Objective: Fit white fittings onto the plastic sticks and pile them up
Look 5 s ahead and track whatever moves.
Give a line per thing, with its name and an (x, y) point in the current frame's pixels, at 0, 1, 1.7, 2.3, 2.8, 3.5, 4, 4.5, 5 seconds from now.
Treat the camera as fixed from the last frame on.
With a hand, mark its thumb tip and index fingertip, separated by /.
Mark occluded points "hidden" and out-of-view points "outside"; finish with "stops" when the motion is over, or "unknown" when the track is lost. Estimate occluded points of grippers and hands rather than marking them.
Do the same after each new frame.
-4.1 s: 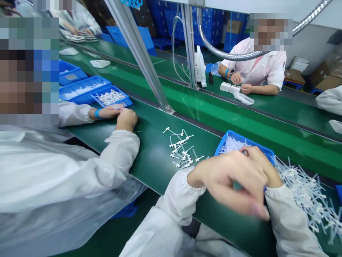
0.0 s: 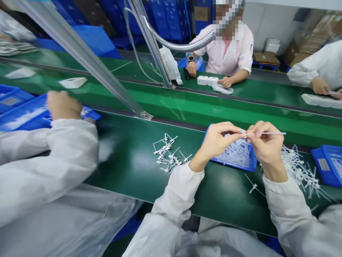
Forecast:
translucent plastic stick: (267, 133) (263, 131) (245, 120) (245, 114) (244, 113) (235, 120) (232, 125) (232, 125) (237, 126)
left hand: (247, 136)/(244, 134) (242, 131)/(242, 129) (239, 133)/(229, 141) (238, 133)/(226, 143) (238, 133)/(231, 142) (241, 136)/(235, 144) (241, 136)/(234, 144) (241, 135)/(235, 142) (239, 133)/(231, 142)
right hand: (245, 136)/(255, 137) (243, 137)/(251, 133) (246, 133)/(247, 131) (246, 134)/(247, 131) (245, 134)/(246, 132) (247, 134)/(246, 131) (254, 132)/(240, 124) (271, 130)/(240, 121) (243, 139)/(237, 135)

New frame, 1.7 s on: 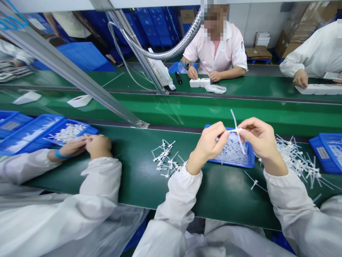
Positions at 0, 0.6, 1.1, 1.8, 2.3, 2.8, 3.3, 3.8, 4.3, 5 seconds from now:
translucent plastic stick: (234, 119) (234, 112) (233, 112) (225, 119) (223, 125) (223, 124) (228, 125) hidden hidden hidden
white fitting with short stem: hidden hidden hidden hidden hidden hidden hidden hidden (172, 140) (226, 118)
left hand: (230, 132)/(222, 141) (229, 132)/(219, 143) (229, 132)/(224, 141) (232, 135)/(228, 143) (233, 135)/(228, 143) (232, 133)/(228, 141) (230, 131)/(225, 141) (181, 130)/(181, 133) (174, 139)/(174, 140) (228, 121)/(226, 118)
right hand: (236, 131)/(238, 129) (236, 132)/(237, 129) (236, 132)/(237, 130) (238, 132)/(236, 129) (244, 129)/(231, 122) (259, 126)/(231, 120) (235, 137)/(229, 134) (271, 136)/(278, 135) (232, 148)/(230, 144) (226, 146)/(226, 146)

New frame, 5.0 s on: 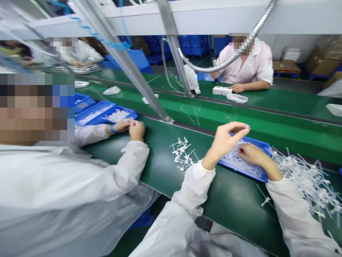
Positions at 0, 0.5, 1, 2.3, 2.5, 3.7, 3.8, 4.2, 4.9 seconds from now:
white fitting with short stem: (248, 128) (243, 125) (251, 132) (255, 138) (255, 138) (254, 136) (254, 136) stops
translucent plastic stick: hidden hidden (260, 135) (276, 141) (275, 141) (274, 140) (275, 141) stops
left hand: (250, 130)/(248, 128) (248, 128)/(245, 126) (254, 139)/(255, 134) (257, 138)/(255, 138) (256, 140)/(258, 139) (254, 139)/(253, 137) (253, 138)/(254, 138) (255, 141)/(254, 140) (257, 143)/(256, 141)
right hand: (240, 154)/(240, 155) (238, 152)/(237, 152) (260, 138)/(270, 137) (258, 137)/(264, 137) (257, 137)/(264, 138) (256, 138)/(263, 140) (257, 138)/(264, 140) (257, 140)/(265, 144) (257, 143)/(265, 146)

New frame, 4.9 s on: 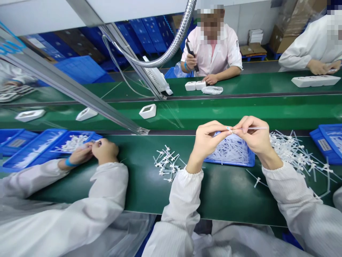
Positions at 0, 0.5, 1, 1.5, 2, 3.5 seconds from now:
left hand: (233, 132)/(232, 131) (232, 132)/(232, 136) (230, 134)/(221, 143) (230, 133)/(222, 143) stops
right hand: (232, 132)/(242, 133) (234, 127)/(241, 125) (229, 132)/(237, 128) stops

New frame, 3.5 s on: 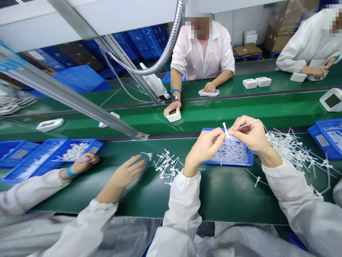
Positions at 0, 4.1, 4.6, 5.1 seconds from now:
white fitting with short stem: (226, 133) (221, 131) (227, 123) (228, 124)
translucent plastic stick: (245, 126) (228, 128) (237, 121) (238, 122)
right hand: (226, 135)/(233, 131) (221, 131)/(223, 130) (228, 123)/(230, 122) (229, 123)/(230, 122)

